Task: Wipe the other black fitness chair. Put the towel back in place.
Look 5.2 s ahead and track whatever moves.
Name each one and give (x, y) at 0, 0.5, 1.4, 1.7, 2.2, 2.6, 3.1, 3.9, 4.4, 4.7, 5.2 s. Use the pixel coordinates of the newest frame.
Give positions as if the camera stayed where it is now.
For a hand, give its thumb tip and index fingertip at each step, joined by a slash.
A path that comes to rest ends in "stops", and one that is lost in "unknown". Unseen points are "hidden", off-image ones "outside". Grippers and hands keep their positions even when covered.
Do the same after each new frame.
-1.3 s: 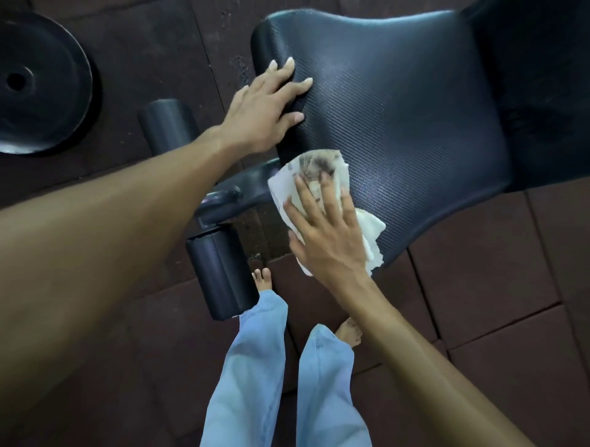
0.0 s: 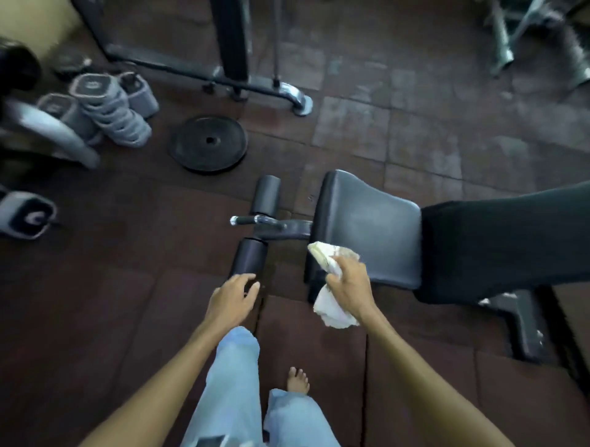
stained white towel: (334, 284) outside hidden hidden hidden hidden hidden hidden hidden hidden hidden
left hand: (256, 282)/(254, 275) outside unknown
right hand: (331, 276)/(328, 272) outside unknown

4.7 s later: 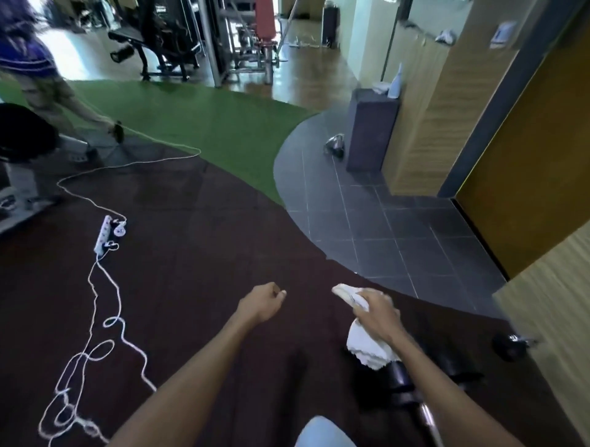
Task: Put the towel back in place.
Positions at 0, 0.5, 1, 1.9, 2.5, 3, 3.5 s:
stained white towel: (367, 329) (353, 187) (335, 131) (339, 84) (363, 79) (368, 90) (368, 92)
left hand: (284, 291)/(279, 296) (309, 174)/(304, 181) (303, 124)/(300, 129) (318, 75)/(316, 80) (353, 73)/(352, 77) (365, 82)/(360, 84) (368, 92)/(365, 88)
right hand: (358, 308)/(356, 302) (348, 177)/(347, 182) (329, 121)/(328, 127) (337, 78)/(336, 80) (366, 72)/(367, 81) (368, 88)/(366, 92) (369, 94)/(370, 93)

